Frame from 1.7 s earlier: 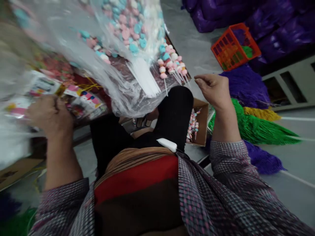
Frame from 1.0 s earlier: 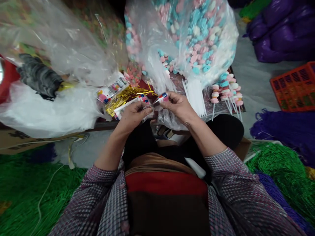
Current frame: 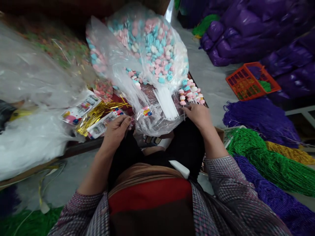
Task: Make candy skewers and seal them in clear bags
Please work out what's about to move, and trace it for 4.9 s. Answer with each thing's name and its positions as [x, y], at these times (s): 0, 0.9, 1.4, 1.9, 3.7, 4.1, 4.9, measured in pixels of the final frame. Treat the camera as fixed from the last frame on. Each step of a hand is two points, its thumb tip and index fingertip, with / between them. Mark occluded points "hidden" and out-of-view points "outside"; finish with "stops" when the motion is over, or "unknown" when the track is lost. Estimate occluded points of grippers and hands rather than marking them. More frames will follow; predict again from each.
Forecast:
pink and white candy skewer: [183, 99] [165, 115] [159, 123] [168, 115] [166, 108] [159, 119] [165, 121]
clear printed candy bag: [141, 115] [135, 120] [137, 124] [137, 125] [132, 119] [133, 120] [137, 122]
left hand: [132, 117]/[131, 123] [126, 123]/[128, 122] [129, 124]/[132, 123] [126, 126]/[129, 125] [125, 120]/[125, 117] [126, 122]/[127, 116] [128, 123]/[129, 120]
right hand: [182, 106]/[185, 110] [179, 119]/[179, 119] [175, 123]/[176, 123] [183, 118]/[184, 118] [174, 120]/[167, 116] [177, 124]/[175, 124] [180, 123]/[179, 125]

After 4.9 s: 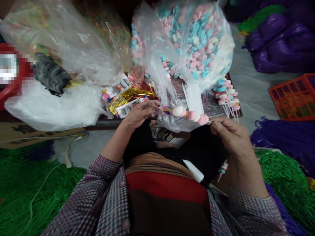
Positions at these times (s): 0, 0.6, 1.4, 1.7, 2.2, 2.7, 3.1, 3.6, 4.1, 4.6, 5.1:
pink and white candy skewer: [192, 116] [189, 115] [194, 73] [164, 94] [179, 92] [184, 111] [186, 115] [185, 115] [186, 117] [174, 120] [168, 107]
clear printed candy bag: [163, 111] [163, 110] [168, 110] [167, 112] [167, 111] [158, 107] [161, 112] [161, 112] [162, 114] [166, 120] [163, 104]
left hand: [156, 110]/[156, 107] [156, 110]/[155, 109] [160, 108]/[157, 109] [162, 111]/[161, 110] [159, 108]/[157, 109] [152, 107]/[150, 105] [153, 110]/[151, 108] [153, 110]/[152, 109] [154, 112]/[154, 110] [161, 115]/[160, 114] [157, 104]/[163, 97]
right hand: [211, 122]/[206, 124] [208, 122]/[205, 125] [192, 104]/[191, 105] [175, 114]/[173, 114] [183, 115]/[180, 119] [200, 124]/[193, 122] [206, 123]/[201, 120] [207, 122]/[202, 119] [209, 122]/[204, 119] [198, 124]/[195, 126] [183, 121]/[183, 122]

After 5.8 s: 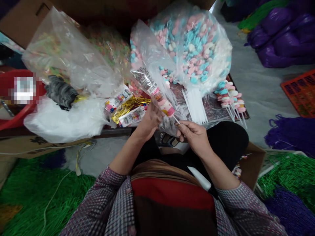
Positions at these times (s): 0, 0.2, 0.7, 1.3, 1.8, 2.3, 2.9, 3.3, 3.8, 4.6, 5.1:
pink and white candy skewer: [162, 103] [157, 110] [162, 107] [166, 103] [157, 102] [181, 127] [170, 109] [120, 97] [124, 98] [138, 96] [140, 96]
clear printed candy bag: [154, 90] [147, 100] [155, 98] [164, 99] [156, 100] [182, 124] [171, 107] [119, 95] [123, 96] [137, 94] [140, 93]
gold twist tie: hidden hidden hidden hidden hidden hidden hidden hidden [153, 94] [142, 102] [145, 104]
left hand: [162, 116]/[164, 103] [148, 89]/[154, 90] [167, 105]/[171, 106] [174, 118]/[170, 122] [174, 106]/[177, 102] [180, 144]/[181, 153] [168, 119]/[165, 126] [125, 102]/[130, 112] [128, 105]/[132, 113] [144, 104]/[142, 110] [143, 103]/[144, 110]
right hand: [178, 124]/[174, 125] [173, 127]/[171, 128] [174, 126]/[171, 129] [176, 126]/[173, 128] [169, 129]/[167, 133] [185, 127]/[172, 118] [163, 110]/[169, 107] [153, 101]/[151, 103] [155, 97]/[155, 99] [141, 102]/[147, 105] [145, 104]/[148, 106]

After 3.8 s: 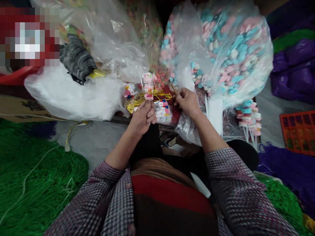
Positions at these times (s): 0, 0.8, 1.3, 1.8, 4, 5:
pink and white candy skewer: [149, 88] [164, 90] [167, 90] [172, 91] [180, 100] [179, 99]
clear printed candy bag: [149, 85] [164, 87] [168, 87] [173, 89] [181, 97] [180, 97]
gold twist tie: [174, 91] [170, 98] [172, 101] [171, 107] [176, 110] [181, 109]
left hand: [150, 96]/[152, 106] [168, 100]/[163, 105] [167, 99]/[166, 107] [169, 98]/[166, 108] [176, 106]/[173, 112] [175, 103]/[174, 112]
right hand: [175, 94]/[175, 97] [171, 99]/[172, 102] [173, 101]/[173, 104] [174, 108]/[171, 109] [175, 114]/[173, 112] [184, 108]/[181, 113]

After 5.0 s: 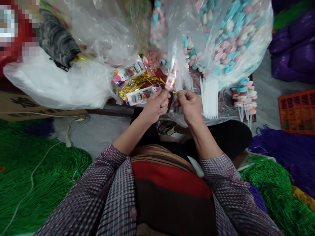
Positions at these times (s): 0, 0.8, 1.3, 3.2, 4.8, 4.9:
pink and white candy skewer: [171, 81] [178, 78] [183, 81] [165, 97] [269, 177] hidden
clear printed candy bag: [172, 78] [179, 76] [184, 79] [165, 93] [268, 178] hidden
gold twist tie: [174, 92] [169, 92] [171, 96] [165, 114] hidden hidden
left hand: [168, 85]/[167, 95] [169, 90]/[167, 98] [172, 90]/[170, 100] [157, 65]/[169, 90] [180, 104]/[185, 99] [173, 100]/[179, 94]
right hand: [177, 90]/[175, 97] [176, 94]/[174, 97] [172, 94]/[172, 101] [173, 109]/[170, 113] [275, 167]/[275, 165] [276, 163]/[282, 156]

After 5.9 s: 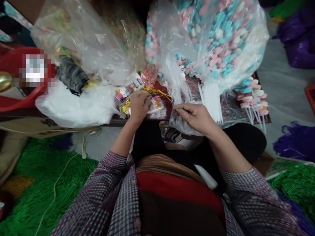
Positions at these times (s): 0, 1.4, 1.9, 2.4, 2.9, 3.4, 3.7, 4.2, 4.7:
clear printed candy bag: [154, 105] [189, 118] [187, 109] [181, 98] [174, 98] [173, 103] [174, 107] [177, 112] [182, 118]
blue-topped candy skewer: hidden hidden hidden [249, 91] [284, 64] [232, 100] [215, 110] [208, 115] [202, 120]
left hand: [150, 96]/[151, 97] [183, 113]/[173, 120] [178, 103]/[170, 114] [172, 100]/[167, 110] [167, 98]/[165, 109] [165, 100]/[160, 109] unknown
right hand: [175, 109]/[171, 110] [200, 113]/[195, 117] [238, 92]/[227, 104] [253, 95]/[253, 100] [275, 99]/[270, 105] [259, 123]/[253, 122] [250, 125]/[242, 126] [247, 127]/[242, 128] [248, 124]/[245, 125]

